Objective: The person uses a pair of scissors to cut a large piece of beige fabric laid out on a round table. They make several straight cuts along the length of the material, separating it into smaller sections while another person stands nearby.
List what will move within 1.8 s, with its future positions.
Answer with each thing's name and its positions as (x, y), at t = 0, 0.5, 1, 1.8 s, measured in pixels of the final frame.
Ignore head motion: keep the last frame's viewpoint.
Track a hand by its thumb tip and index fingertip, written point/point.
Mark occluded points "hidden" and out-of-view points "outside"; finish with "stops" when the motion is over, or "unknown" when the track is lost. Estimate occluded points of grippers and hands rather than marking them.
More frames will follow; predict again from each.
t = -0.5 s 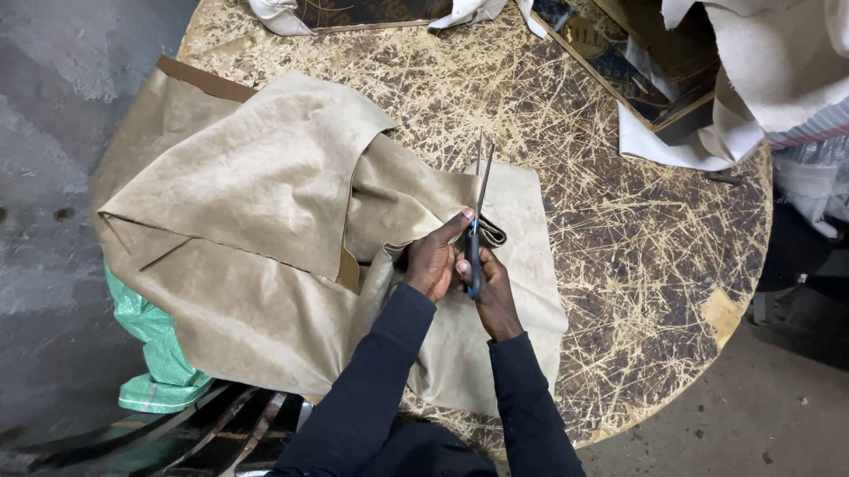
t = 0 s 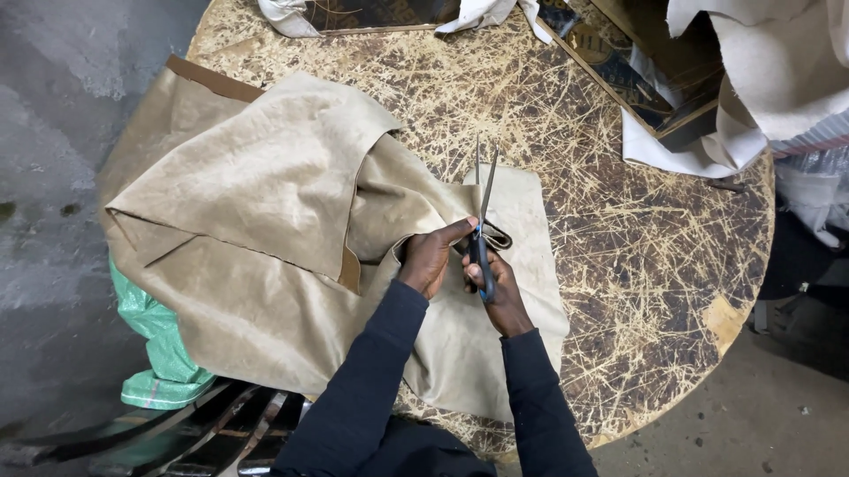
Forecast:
left hand: (478, 220)/(472, 232) (476, 225)/(471, 233) (472, 223)/(469, 252) (473, 228)/(471, 254)
right hand: (468, 265)/(463, 260) (471, 271)/(465, 264) (484, 268)/(459, 260) (482, 247)/(456, 248)

